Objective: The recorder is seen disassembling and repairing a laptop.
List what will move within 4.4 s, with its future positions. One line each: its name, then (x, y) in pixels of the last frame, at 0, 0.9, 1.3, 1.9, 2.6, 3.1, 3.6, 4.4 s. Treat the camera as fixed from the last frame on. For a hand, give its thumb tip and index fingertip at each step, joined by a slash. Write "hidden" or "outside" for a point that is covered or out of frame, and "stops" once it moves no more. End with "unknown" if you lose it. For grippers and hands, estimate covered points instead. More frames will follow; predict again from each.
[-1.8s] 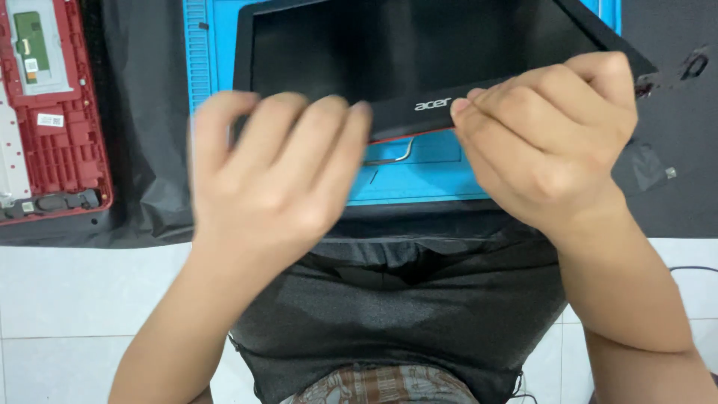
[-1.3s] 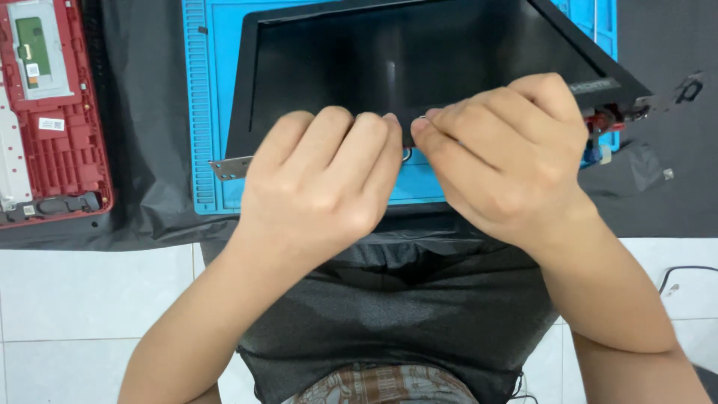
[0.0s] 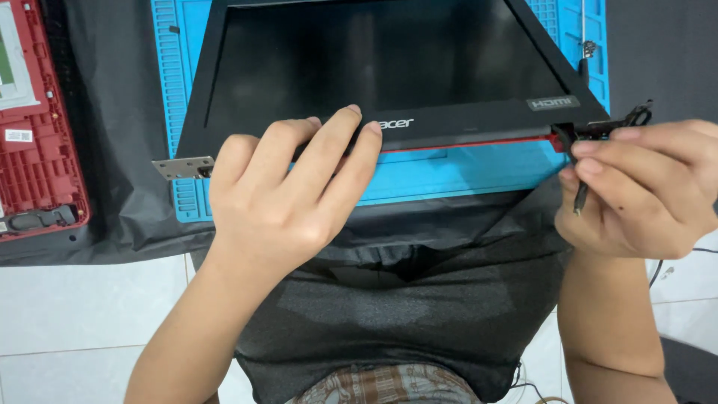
Acer laptop screen assembly with red lid: (381, 67) (376, 73) (381, 77) (409, 88) (402, 113) (437, 130) (457, 136) (508, 172)
left hand: (341, 136)/(364, 122) (369, 145)/(378, 130) (397, 156)/(409, 146) (280, 176)/(270, 173) (281, 231)/(276, 202) (363, 199)/(369, 187) (439, 263)/(445, 249) (404, 290)/(433, 278)
right hand: (561, 166)/(578, 161) (530, 127)/(530, 131) (513, 140)/(506, 141) (566, 147)/(566, 134) (373, 199)/(366, 206) (514, 210)/(528, 211) (483, 262)/(474, 271) (613, 313)/(585, 302)

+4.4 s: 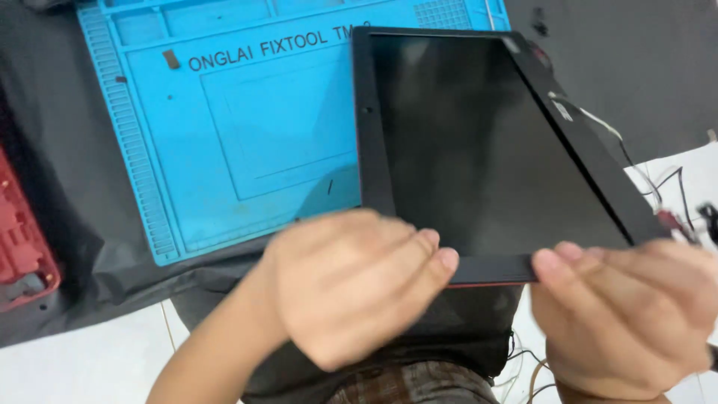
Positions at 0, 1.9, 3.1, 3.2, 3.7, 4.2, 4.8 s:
Acer laptop screen assembly with red lid: (482, 146) (485, 177) (525, 158) (517, 155) (521, 191) (540, 192) (542, 197)
left hand: (417, 257)/(442, 238) (473, 243)/(493, 227) (386, 202)/(381, 197) (398, 220)/(395, 214) (393, 230)/(408, 221) (376, 210)/(384, 196) (375, 204)/(389, 192)
right hand: (585, 254)/(562, 248) (573, 288)/(567, 271) (521, 223)/(530, 217) (485, 227)/(498, 216) (524, 305)/(537, 293) (540, 329)/(546, 308) (557, 329)/(574, 314)

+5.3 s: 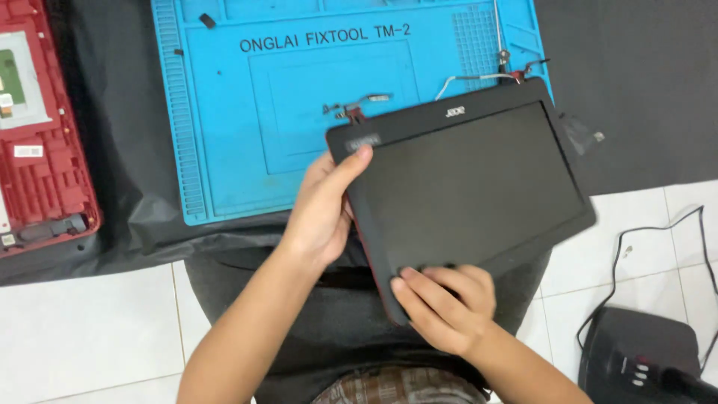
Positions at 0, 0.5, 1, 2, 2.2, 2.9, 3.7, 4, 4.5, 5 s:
Acer laptop screen assembly with red lid: (462, 193) (484, 179) (418, 81) (466, 80) (475, 87) (474, 88) (519, 75) (518, 78) (516, 89) (528, 76)
left hand: (356, 147)/(356, 131) (342, 203)/(354, 167) (355, 121)/(346, 79) (368, 125)/(354, 96) (365, 127)/(348, 96) (367, 131)/(347, 100) (490, 118)/(499, 87) (477, 130)/(488, 111) (543, 109)/(555, 62) (528, 91)/(495, 92)
right hand: (404, 290)/(396, 282) (583, 186)/(643, 120) (482, 79)/(503, 60) (576, 93)/(617, 36) (621, 104)/(656, 46) (541, 106)/(578, 71) (549, 101)/(586, 71) (584, 115)/(613, 82) (607, 91)/(641, 67) outside

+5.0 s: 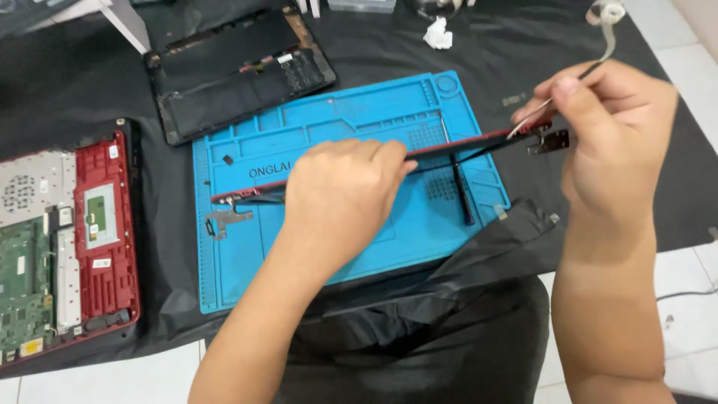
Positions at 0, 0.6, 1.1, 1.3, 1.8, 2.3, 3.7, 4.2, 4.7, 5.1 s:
Acer laptop screen assembly with red lid: (409, 163) (410, 155) (410, 148) (408, 144) (408, 147) (407, 147) (415, 147) (410, 145) (382, 140) (372, 153)
left hand: (413, 172)/(386, 176) (413, 161)/(386, 166) (413, 155)/(385, 159) (412, 150)/(383, 154) (411, 148)/(383, 150) (410, 151)/(385, 151) (413, 148)/(386, 149) (415, 138)/(381, 150) (397, 168)/(401, 119) (269, 196)/(227, 174)
right hand: (560, 83)/(545, 100) (559, 79)/(554, 91) (578, 85)/(567, 88) (565, 79)/(549, 82) (582, 65)/(568, 80) (528, 113)/(540, 107) (499, 109)/(500, 105) (478, 115)/(479, 100) (488, 94)/(486, 89) (492, 108)/(509, 74)

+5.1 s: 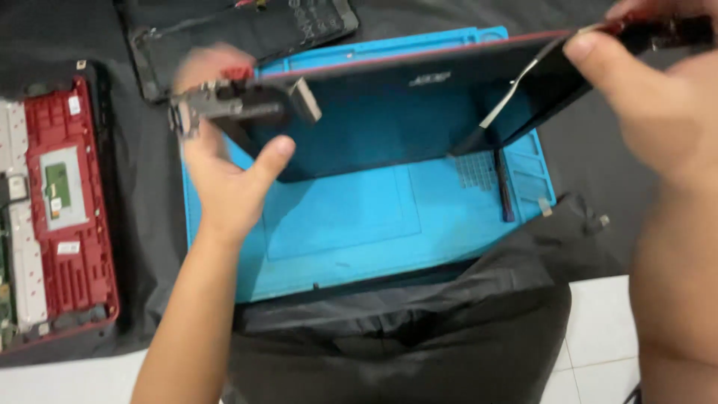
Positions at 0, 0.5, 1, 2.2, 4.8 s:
Acer laptop screen assembly with red lid: (409, 112) (413, 114) (394, 155) (373, 175) (326, 185)
red laptop base with motherboard: (45, 213) (45, 213) (45, 213) (45, 213) outside
left hand: (288, 152)/(242, 122) (304, 167)/(293, 155) (265, 132)/(273, 144) (272, 135)/(246, 95) outside
right hand: (570, 68)/(601, 24) (531, 104)/(612, 23) (489, 94)/(501, 31) (449, 123)/(456, 67) (480, 92)/(488, 108)

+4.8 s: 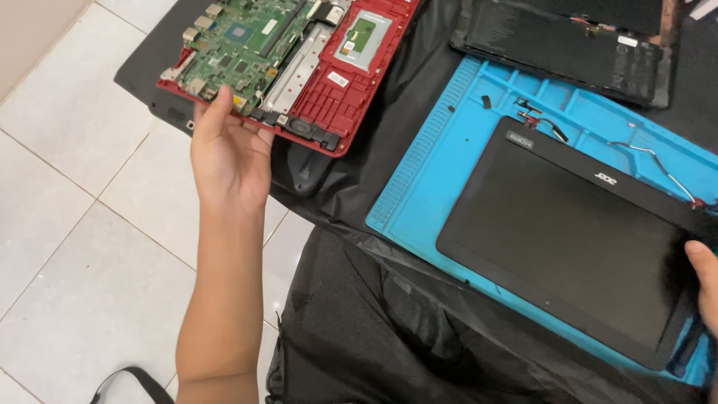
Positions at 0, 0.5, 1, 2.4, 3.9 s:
red laptop base with motherboard: (294, 56) (300, 78) (457, 139) (565, 230) (578, 231)
left hand: (222, 89)/(218, 64) (225, 112)/(240, 88) (373, 120)/(373, 90) (479, 149)/(494, 143) (453, 171)/(483, 138)
right hand: (690, 251)/(676, 266) (668, 249)/(706, 218) (670, 234)/outside (691, 286)/(698, 251) (686, 264)/(701, 244)

